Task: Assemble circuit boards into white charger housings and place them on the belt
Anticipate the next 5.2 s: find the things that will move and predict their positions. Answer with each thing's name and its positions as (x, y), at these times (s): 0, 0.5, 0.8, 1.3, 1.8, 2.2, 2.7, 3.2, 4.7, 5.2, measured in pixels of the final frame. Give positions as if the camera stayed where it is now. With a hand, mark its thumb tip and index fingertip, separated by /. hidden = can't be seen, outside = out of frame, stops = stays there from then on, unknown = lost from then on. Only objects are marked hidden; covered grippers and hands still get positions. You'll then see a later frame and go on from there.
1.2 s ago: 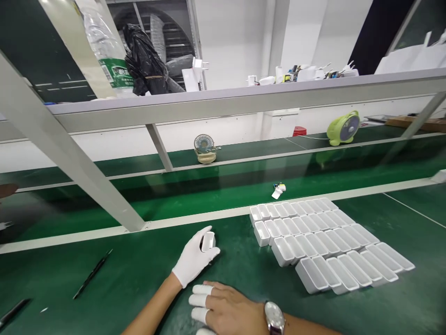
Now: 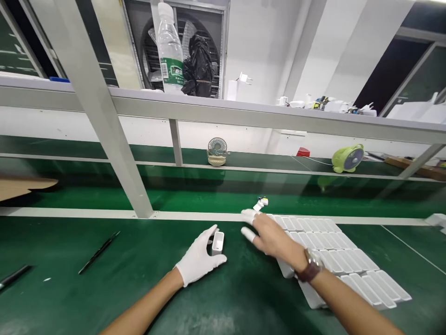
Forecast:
white charger housing: (218, 243) (216, 247) (214, 246) (204, 235) (206, 235) (208, 242) (214, 254) (215, 258) (214, 262) (214, 261)
circuit board with white plug cap: (261, 203) (247, 206) (232, 212) (222, 257) (225, 262) (232, 251) (224, 252) (222, 255) stops
left hand: (222, 258)/(217, 226) (220, 264)/(214, 231) (218, 257)/(212, 229) (211, 242)/(202, 223) (214, 244)/(203, 226) (216, 253)/(211, 235) (218, 265)/(218, 239) (217, 267)/(221, 241) (217, 271)/(223, 246) (218, 271)/(223, 246)
right hand: (246, 231)/(241, 219) (246, 202)/(249, 199) (230, 210)/(230, 204) (230, 272)/(225, 244) (233, 266)/(229, 244) (241, 262)/(236, 243) (239, 269)/(234, 250) (238, 273)/(232, 253) stops

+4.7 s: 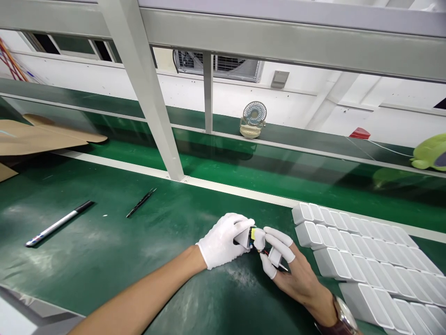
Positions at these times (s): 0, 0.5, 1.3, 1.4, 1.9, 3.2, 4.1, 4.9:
white charger housing: (243, 236) (243, 236) (244, 233) (244, 232) (245, 233) (244, 235) (242, 231) (254, 228)
circuit board with white plug cap: (257, 238) (257, 237) (257, 234) (257, 234) (258, 235) (255, 236) (246, 228) (255, 222)
left hand: (245, 245)/(256, 224) (245, 245)/(255, 224) (247, 245)/(254, 224) (247, 246)/(254, 224) (248, 246)/(254, 224) (248, 246)/(254, 226) (249, 237)/(252, 223) (244, 236)/(245, 208)
right hand: (270, 256)/(268, 237) (269, 255)/(267, 236) (268, 254)/(267, 235) (268, 254)/(267, 234) (268, 254)/(267, 234) (267, 255)/(266, 239) (263, 253)/(256, 238) (264, 243)/(259, 231)

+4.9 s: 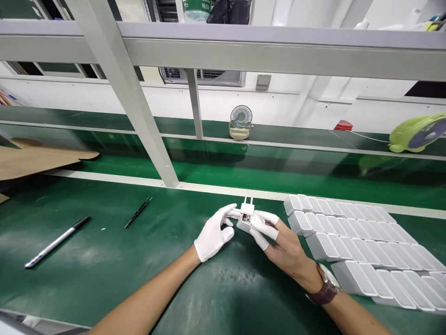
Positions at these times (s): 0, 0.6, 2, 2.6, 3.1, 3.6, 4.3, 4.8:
white charger housing: (246, 222) (244, 229) (246, 228) (247, 231) (243, 227) (244, 230) (241, 226) (218, 173)
circuit board with white plug cap: (247, 217) (245, 228) (248, 213) (244, 216) (248, 211) (243, 225) (241, 222) (214, 170)
left hand: (237, 231)/(237, 206) (240, 232)/(242, 212) (246, 246)/(244, 211) (251, 247)/(247, 217) (247, 243)/(247, 215) (246, 235)/(244, 229) (240, 232)/(238, 225) (219, 171)/(214, 169)
right hand: (257, 236)/(250, 224) (249, 240)/(243, 223) (255, 224)/(247, 219) (254, 227)/(244, 225) (254, 228)/(247, 217) (252, 241)/(243, 227) (230, 284)/(223, 275) (218, 276)/(221, 272)

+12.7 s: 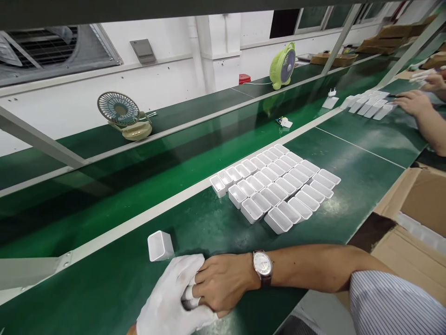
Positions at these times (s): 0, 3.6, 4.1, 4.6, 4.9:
left hand: (204, 299)/(202, 261) (154, 255)/(150, 238) (149, 252)/(145, 235) (155, 257)/(149, 236) (157, 262)/(151, 237)

